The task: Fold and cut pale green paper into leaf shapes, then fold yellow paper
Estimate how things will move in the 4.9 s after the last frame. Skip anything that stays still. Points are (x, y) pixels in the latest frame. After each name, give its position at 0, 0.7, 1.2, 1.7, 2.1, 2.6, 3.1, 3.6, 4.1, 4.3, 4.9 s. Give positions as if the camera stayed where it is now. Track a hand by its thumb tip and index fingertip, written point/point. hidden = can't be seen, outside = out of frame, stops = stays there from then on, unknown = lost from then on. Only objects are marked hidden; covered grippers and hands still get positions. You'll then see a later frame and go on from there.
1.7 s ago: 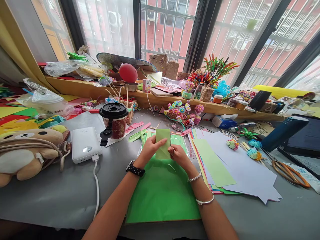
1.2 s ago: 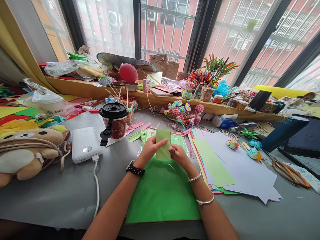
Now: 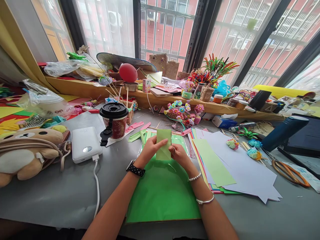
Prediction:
small pale green paper: (163, 145) (164, 145) (161, 143) (160, 141) (161, 142) (169, 139) (170, 144) (169, 147) (165, 142) (169, 145) (173, 140)
small silver scissors: (172, 144) (173, 143) (179, 140) (179, 143) (176, 149) stops
left hand: (169, 140)/(167, 142) (169, 141)/(168, 141) (165, 138)/(166, 138) (165, 137)/(164, 138) (163, 137)/(162, 141) (166, 141)/(165, 140) (168, 142)/(167, 141) (168, 143)/(168, 143) (164, 138)/(163, 140) (166, 140)/(166, 141) (159, 138)/(161, 138)
right hand: (169, 146)/(171, 155) (171, 145)/(172, 154) (172, 142)/(174, 149) (173, 150)/(181, 152) (175, 145)/(177, 145) (179, 137)/(178, 139) (174, 140)/(173, 141) (171, 143)/(170, 144) (181, 136)/(180, 137) (175, 140)/(174, 139) (180, 137)/(178, 138)

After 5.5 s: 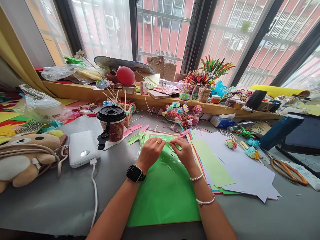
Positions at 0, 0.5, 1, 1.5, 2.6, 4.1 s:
left hand: (163, 144)/(165, 143) (157, 139)/(159, 139) (164, 140)/(164, 141) (165, 141)/(162, 147) (159, 137)/(159, 137) (168, 145)/(170, 144)
right hand: (171, 143)/(169, 145) (178, 139)/(175, 139) (180, 137)/(177, 138) (165, 148)/(167, 137) (174, 141)/(172, 140) (174, 142)/(170, 140)

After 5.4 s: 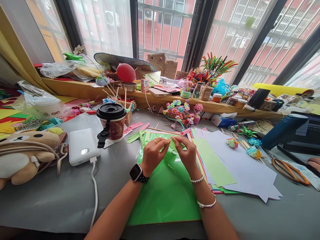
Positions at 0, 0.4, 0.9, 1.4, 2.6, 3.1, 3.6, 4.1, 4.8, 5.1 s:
small pale green paper: (170, 144) (171, 144) (170, 151) (169, 152) (168, 153) (169, 152) (166, 142) (167, 139) (164, 139) (168, 140)
left hand: (169, 144)/(171, 143) (169, 144)/(171, 143) (167, 139)/(166, 139) (167, 139)/(163, 133) (168, 140)/(159, 134) (167, 141)/(160, 134) (160, 135)/(153, 132) (158, 135)/(151, 129) (159, 135)/(151, 130) (166, 141)/(165, 132)
right hand: (175, 141)/(171, 139) (175, 140)/(171, 139) (173, 141)/(173, 144) (173, 141)/(172, 143) (172, 141)/(171, 144) (172, 140)/(174, 145) (174, 140)/(172, 139) (171, 143)/(170, 142) (175, 139)/(173, 139) (177, 140)/(174, 137)

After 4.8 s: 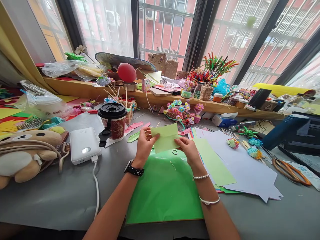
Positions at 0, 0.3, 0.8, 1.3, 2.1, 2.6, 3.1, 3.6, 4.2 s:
small pale green paper: (165, 138) (169, 140) (171, 142) (172, 143) (171, 143) (172, 150) (170, 152) stops
left hand: (160, 134)/(152, 130) (167, 140)/(166, 132) (169, 142)/(172, 140) (170, 143)/(173, 139) (170, 143)/(174, 139) (169, 139)/(167, 140) (169, 139)/(163, 131) stops

